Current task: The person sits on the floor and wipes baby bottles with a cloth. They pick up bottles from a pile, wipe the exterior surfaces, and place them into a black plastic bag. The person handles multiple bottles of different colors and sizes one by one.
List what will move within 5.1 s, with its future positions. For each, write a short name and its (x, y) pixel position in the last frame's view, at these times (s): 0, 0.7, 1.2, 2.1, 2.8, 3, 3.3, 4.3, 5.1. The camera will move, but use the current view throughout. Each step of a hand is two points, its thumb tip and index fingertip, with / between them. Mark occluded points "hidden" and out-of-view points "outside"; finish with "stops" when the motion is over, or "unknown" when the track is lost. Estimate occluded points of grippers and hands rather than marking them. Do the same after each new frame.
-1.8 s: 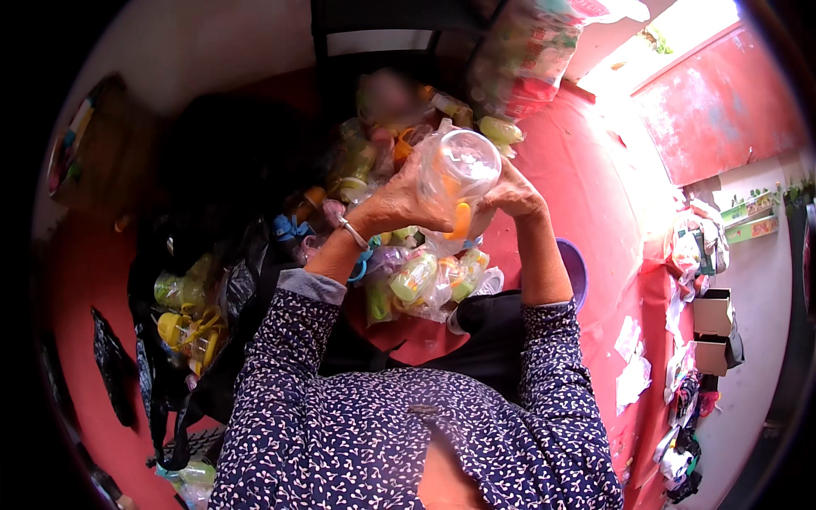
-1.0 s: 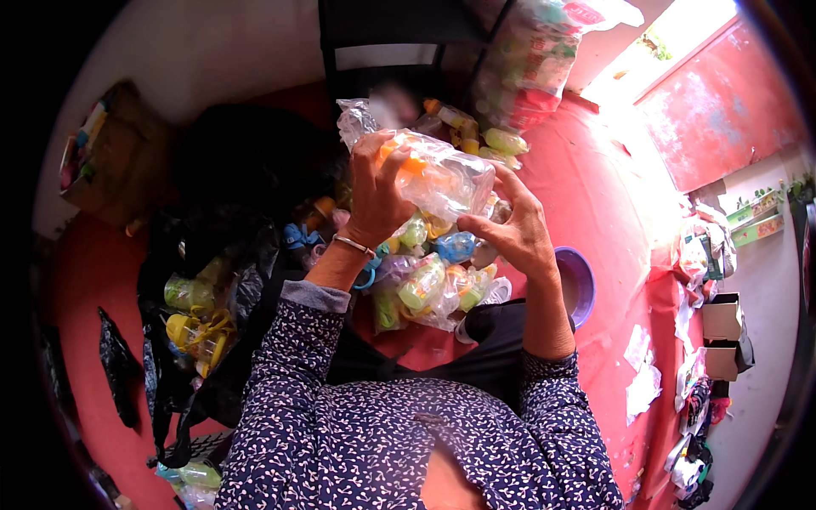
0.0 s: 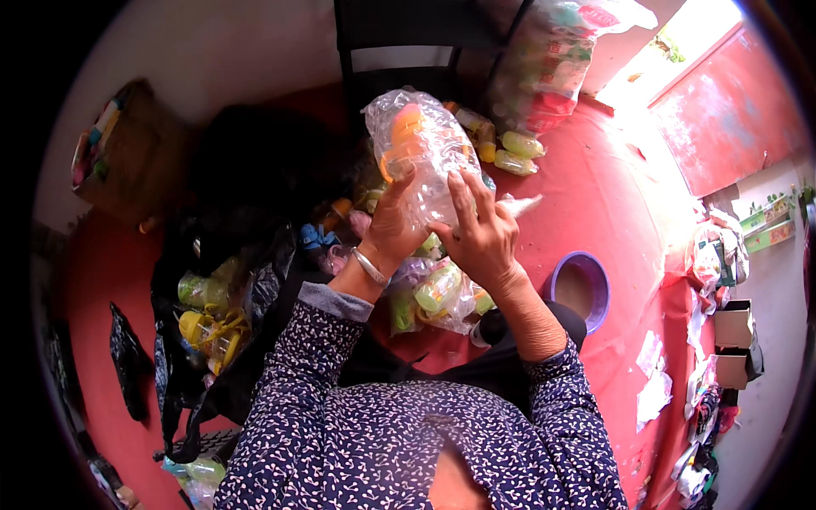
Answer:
orange-lidded baby bottle in clear wrap: (421, 150) (434, 144) (441, 152) (470, 180) (485, 210) (474, 211) (472, 191) (459, 170) (459, 173)
beige wiping cloth: (516, 207) (526, 199) (512, 202) (555, 212) (561, 217) (589, 213) (574, 178) (536, 177) (544, 207)
left hand: (406, 164)/(440, 153) (452, 202)/(463, 188) (427, 192)/(448, 172) (430, 221)/(445, 172) (418, 183)/(445, 196) (404, 179)/(434, 185) (407, 184)/(432, 185) (404, 181)/(411, 186) (408, 165)/(429, 169)
right hand: (437, 221)/(457, 177) (462, 197)/(475, 191) (453, 213)/(457, 215) (550, 165)/(558, 144) (558, 166)/(560, 175) (610, 171)/(603, 175) (611, 153)/(601, 144) (546, 173)/(553, 164) (558, 160)/(532, 174)

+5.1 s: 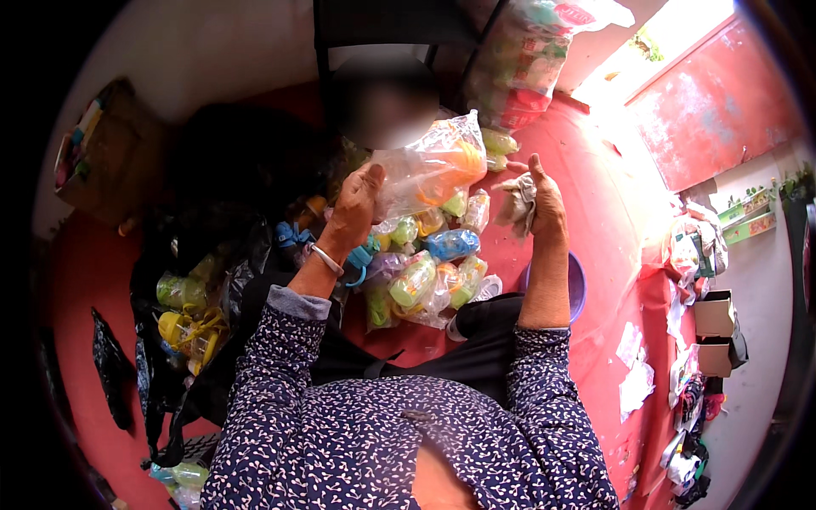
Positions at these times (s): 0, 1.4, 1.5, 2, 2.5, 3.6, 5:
orange-lidded baby bottle in clear wrap: (431, 170) (444, 156) (437, 151) (433, 159) (427, 173) (433, 171) (397, 214)
beige wiping cloth: (518, 203) (434, 228) (436, 229) (489, 205) (502, 142) (401, 210) (440, 231)
left hand: (380, 163)/(402, 167) (398, 169)/(420, 159) (403, 176)/(414, 158) (409, 186)/(391, 164) (406, 198)/(388, 170) (403, 187)/(403, 176) (378, 176)/(391, 169)
right hand: (531, 157)/(505, 171) (440, 190)/(435, 159) (438, 188)/(436, 159) (499, 169)/(498, 170) (493, 159)/(491, 142) (414, 193)/(403, 175) (416, 210)/(417, 206)

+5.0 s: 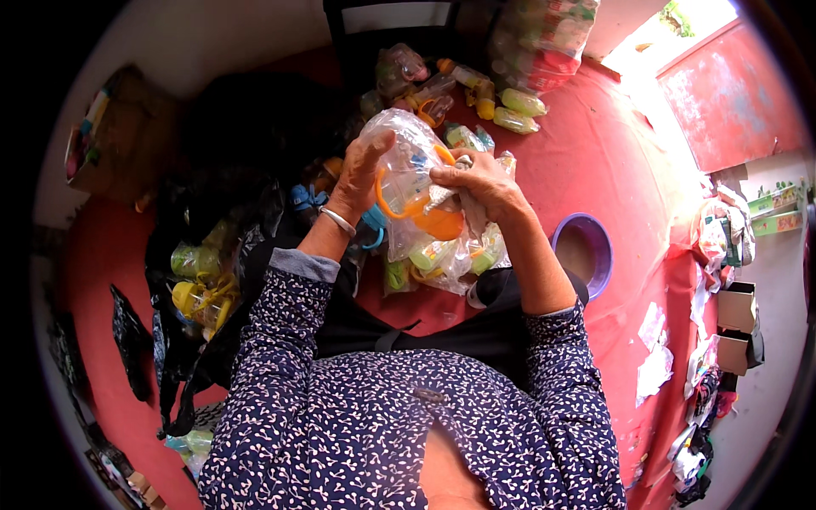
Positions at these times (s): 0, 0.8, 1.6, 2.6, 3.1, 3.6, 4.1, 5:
orange-lidded baby bottle in clear wrap: (414, 176) (426, 213) (427, 220) (413, 219) (398, 176) (412, 143) (431, 123) (436, 154)
beige wiping cloth: (462, 194) (500, 145) (454, 150) (456, 150) (475, 162) (484, 138) (493, 192) (492, 120)
left hand: (392, 135)/(408, 129) (418, 155)/(439, 152) (407, 151)/(435, 150) (385, 137)/(429, 143) (357, 115)/(404, 121) (348, 115)/(381, 117) (362, 104)/(363, 116) (442, 171)/(419, 119)
right hand: (435, 171)/(436, 167) (527, 119)/(505, 108) (456, 133)/(446, 127) (457, 141)/(450, 138) (490, 139)/(472, 135) (445, 175)/(474, 134) (496, 132)/(492, 147) (474, 132)/(481, 117)

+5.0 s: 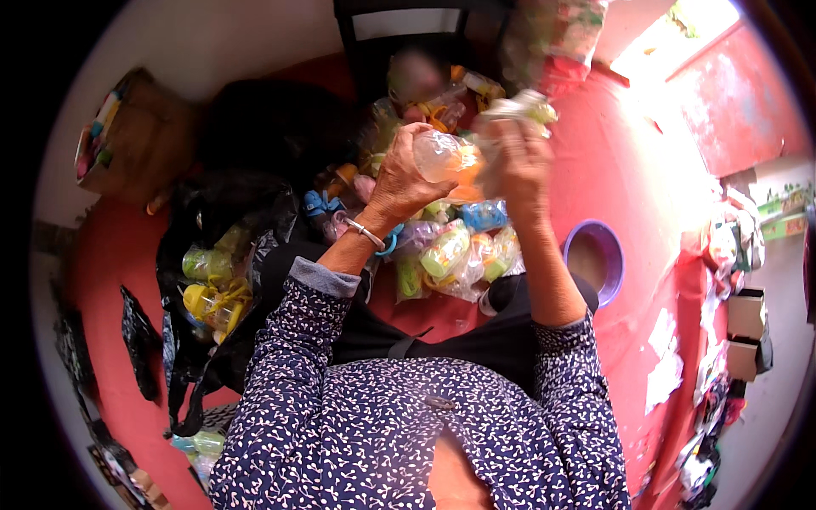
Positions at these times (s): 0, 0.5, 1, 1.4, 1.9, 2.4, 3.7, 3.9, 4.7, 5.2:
orange-lidded baby bottle in clear wrap: (449, 162) (461, 178) (456, 175) (431, 172) (430, 137) (408, 117) (219, 242) (229, 245) stops
beige wiping cloth: (504, 127) (527, 147) (559, 134) (436, 141) (421, 140) (486, 162) (492, 173) (500, 169) (507, 185) hidden
left hand: (454, 179)/(431, 127) (442, 175)/(414, 136) (429, 167)/(411, 137) (412, 152)/(408, 140) (397, 141)/(416, 136) (373, 124)/(393, 116) (220, 243)/(232, 243) (231, 256)/(241, 261) (359, 111)/(360, 104) (368, 108)/(374, 99)
right hand: (486, 140)/(493, 124) (531, 118)/(523, 128) (555, 128)/(558, 131) (467, 158)/(455, 146) (444, 164)/(434, 147) (502, 143)/(487, 142) (495, 147)/(483, 146) (500, 142)/(489, 141) (500, 181)/(504, 149) (408, 235)/(386, 212)

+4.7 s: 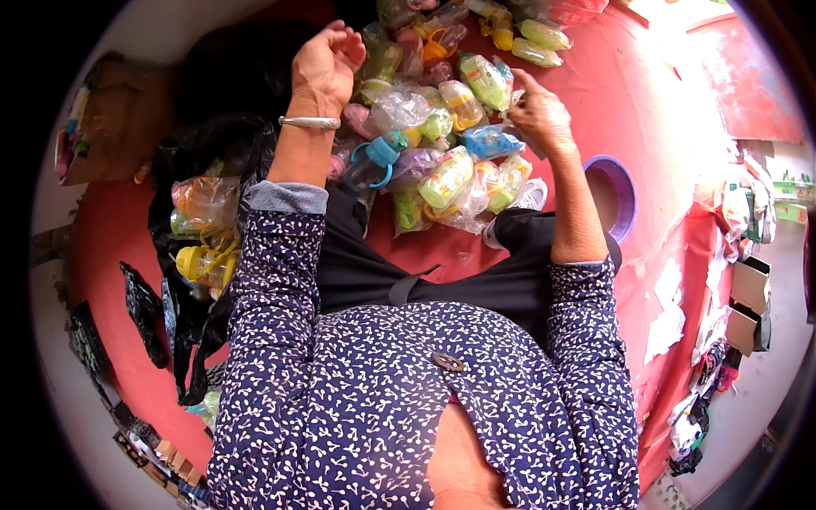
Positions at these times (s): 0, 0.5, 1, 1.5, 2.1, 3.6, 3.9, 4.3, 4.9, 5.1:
beige wiping cloth: (519, 112) hidden hidden hidden (508, 90) hidden hidden (529, 120) (517, 126) (513, 128)
blue sippy bottle with handles: (374, 162) (374, 162) (374, 162) (374, 162) (374, 162) (374, 162) (374, 162) (374, 162) (400, 156) (428, 131)
empty clear plastic wrapper: (399, 111) (399, 111) (399, 111) (424, 103) (464, 29) (602, 380) (571, 388) hidden hidden hidden
left hand: (340, 34)/(342, 25) (348, 29)/(355, 18) (332, 35)/(339, 24) (340, 31)/(348, 22) (346, 32)/(354, 27) (369, 41)/(373, 36) (377, 41)/(384, 38) (364, 32)/(374, 26) (377, 18)/(397, 12) (372, 22)/(390, 16)
right hand: (510, 107)/(516, 72) (405, 164)/(380, 140) (439, 136)/(440, 119) (453, 130)/(475, 103) (510, 57)/(503, 55) (598, 370)/(592, 374) (641, 326)/(635, 327) (516, 101)/(519, 91) (406, 153)/(406, 141) (445, 141)/(450, 132)

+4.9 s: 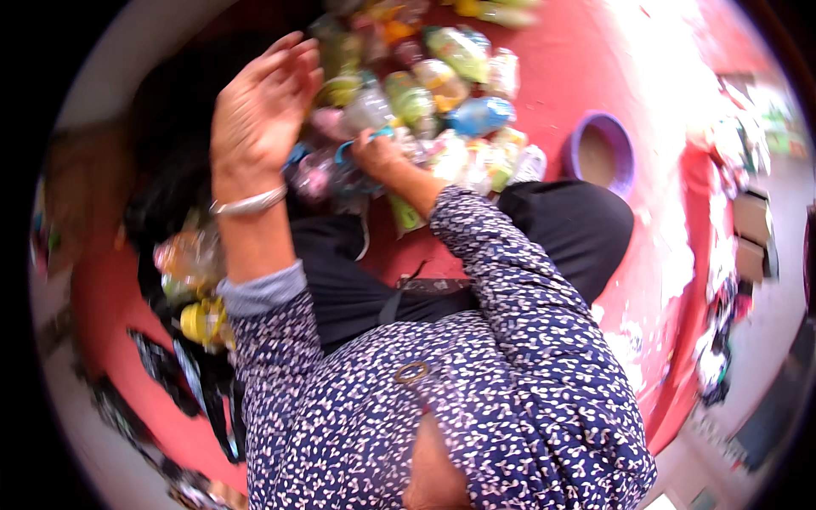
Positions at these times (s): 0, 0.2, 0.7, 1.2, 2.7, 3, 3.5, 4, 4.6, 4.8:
beige wiping cloth: (460, 108) (455, 111) (444, 121) (429, 169) (355, 68) (437, 111) (452, 117) (426, 87) (300, 380) (311, 332)
blue sippy bottle with handles: (358, 164) (376, 135) (414, 71) (345, 131) (400, 151) (318, 93) (355, 132) (403, 169) (422, 173) (415, 169)
left hand: (271, 63)/(291, 45) (270, 65)/(288, 49) (307, 63)/(320, 63) (288, 62)/(351, 51) (347, 78)/(376, 70) (266, 69)/(313, 48) (322, 65)/(359, 50) (413, 99)/(413, 91) (438, 113)/(421, 105) (421, 108)/(412, 105)
right hand: (367, 156)/(364, 145) (400, 136)/(403, 125) (430, 97)/(428, 101) (415, 139)/(376, 117) (405, 83)/(395, 73) (446, 88)/(424, 83) (427, 45)/(418, 59) (419, 132)/(447, 109) (319, 419)/(334, 432) (298, 394)/(302, 399)

